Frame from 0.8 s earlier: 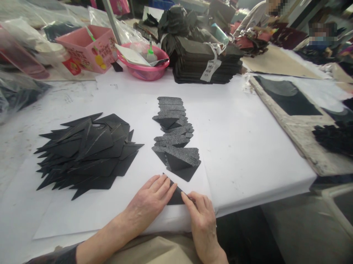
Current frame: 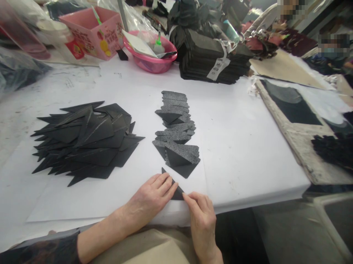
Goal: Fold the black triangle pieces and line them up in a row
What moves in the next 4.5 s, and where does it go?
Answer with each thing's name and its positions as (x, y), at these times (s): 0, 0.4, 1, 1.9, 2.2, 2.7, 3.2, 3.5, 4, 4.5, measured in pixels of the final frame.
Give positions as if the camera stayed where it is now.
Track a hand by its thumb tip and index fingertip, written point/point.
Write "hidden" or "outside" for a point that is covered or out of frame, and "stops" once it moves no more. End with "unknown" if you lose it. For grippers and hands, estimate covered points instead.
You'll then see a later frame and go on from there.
left hand: (170, 191)/(178, 185) (175, 194)/(181, 187) (178, 196)/(183, 190) (179, 202)/(186, 196) (179, 201)/(186, 195) (180, 204)/(188, 197) (179, 204)/(187, 197) (179, 204)/(186, 197) (172, 196)/(179, 189) (166, 192)/(175, 186)
right hand: (190, 201)/(184, 195) (190, 201)/(183, 195) (192, 203)/(187, 200) (193, 204)/(190, 201) (194, 205)/(189, 201) (196, 209)/(192, 203) (197, 208)/(190, 201) (197, 209)/(190, 201) (194, 208)/(187, 198) (188, 201)/(193, 197)

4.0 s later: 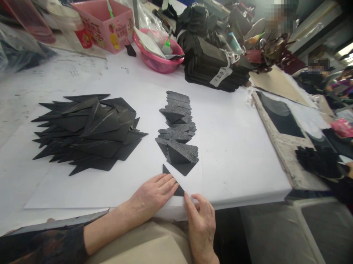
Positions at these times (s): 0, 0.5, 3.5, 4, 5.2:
black triangle piece: (174, 186) (175, 186) (172, 209) (170, 218) (173, 207)
left hand: (172, 191)/(179, 186) (166, 187)/(175, 183) (185, 234)/(188, 212) (187, 210)/(184, 214) (184, 204)/(182, 204)
right hand: (191, 204)/(185, 194) (186, 196)/(191, 194) (200, 222)/(193, 201) (194, 206)/(186, 200) (189, 193)/(188, 199)

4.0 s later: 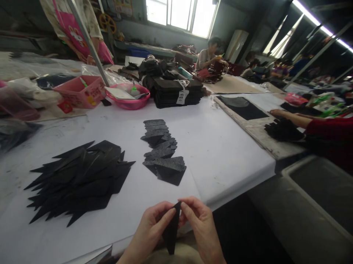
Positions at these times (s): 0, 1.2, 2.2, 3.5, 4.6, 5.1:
black triangle piece: (172, 229) (173, 218) (121, 172) stops
black triangle piece: (172, 177) (172, 177) (165, 174) (162, 172) (165, 207) (163, 207)
left hand: (177, 209)/(180, 216) (177, 207)/(177, 209) (104, 186)/(114, 175) (159, 181)/(163, 180) (158, 184)/(158, 182) (153, 177)/(156, 176)
right hand: (181, 203)/(177, 203) (177, 195)/(181, 203) (171, 174)/(171, 172) (163, 167)/(164, 167) (169, 200)/(166, 199) (166, 200)/(164, 198)

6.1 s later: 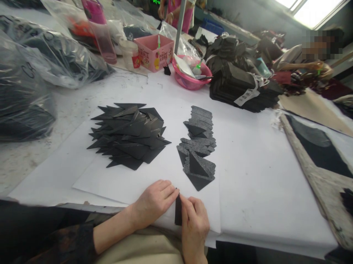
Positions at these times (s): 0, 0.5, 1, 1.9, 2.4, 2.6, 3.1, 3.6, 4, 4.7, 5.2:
black triangle piece: (179, 210) (179, 210) (179, 210) (172, 200) (174, 201) (174, 201) (174, 201) (176, 203) (173, 196) (176, 195) (176, 195)
left hand: (175, 195)/(179, 192) (175, 196)/(178, 192) (175, 196)/(179, 192) (168, 190)/(174, 184) (167, 191)/(175, 185) (166, 192)/(175, 186) (167, 192)/(175, 187) (170, 197)/(178, 191) (169, 189)/(176, 185) (173, 193)/(179, 188) (175, 198)/(182, 193)
right hand: (186, 203)/(180, 196) (185, 204)/(180, 195) (185, 203)/(180, 195) (178, 191)/(174, 186) (185, 200)/(179, 196) (184, 202)/(179, 195) (185, 204)/(179, 195) (187, 208)/(183, 203) (183, 198)/(179, 193) (187, 204)/(183, 199) (192, 210)/(187, 205)

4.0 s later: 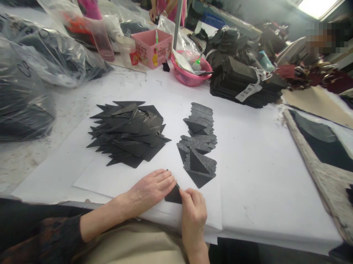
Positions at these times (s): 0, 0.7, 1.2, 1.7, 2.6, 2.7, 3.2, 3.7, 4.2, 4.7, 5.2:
left hand: (169, 186)/(177, 182) (173, 190)/(179, 185) (176, 196)/(183, 190) (177, 200)/(185, 195) (180, 202)/(187, 197) (180, 202)/(188, 197) (182, 205)/(190, 200) (182, 206)/(191, 201) (183, 205)/(191, 201) (183, 204)/(190, 200) (181, 207)/(190, 201)
right hand: (184, 195)/(179, 191) (188, 201)/(183, 196) (192, 207)/(188, 202) (193, 207)/(188, 201) (194, 210)/(190, 205) (195, 210)/(190, 204) (195, 210)/(193, 205) (196, 212)/(191, 206) (196, 211)/(192, 207) (195, 211)/(192, 206) (197, 214)/(190, 204)

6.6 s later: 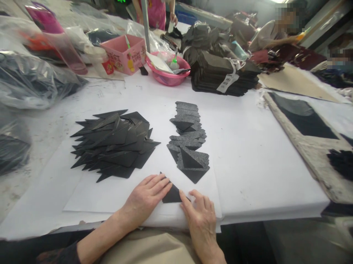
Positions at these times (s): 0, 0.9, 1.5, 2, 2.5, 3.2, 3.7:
black triangle piece: (172, 193) (171, 192) (172, 195) (172, 196) (173, 195) (138, 150) (138, 141)
black triangle piece: (194, 175) (194, 175) (194, 175) (194, 175) (194, 175) (194, 175) (190, 167)
left hand: (164, 192)/(172, 185) (157, 189)/(166, 182) (167, 186)/(169, 187) (166, 188)/(163, 193) (166, 186)/(162, 191) (115, 146)/(122, 151) (158, 172)/(159, 173)
right hand: (185, 202)/(180, 192) (179, 196)/(184, 195) (180, 194)/(181, 198) (186, 192)/(182, 198) (189, 193)/(184, 187) (199, 184)/(196, 188) (195, 166)/(196, 158)

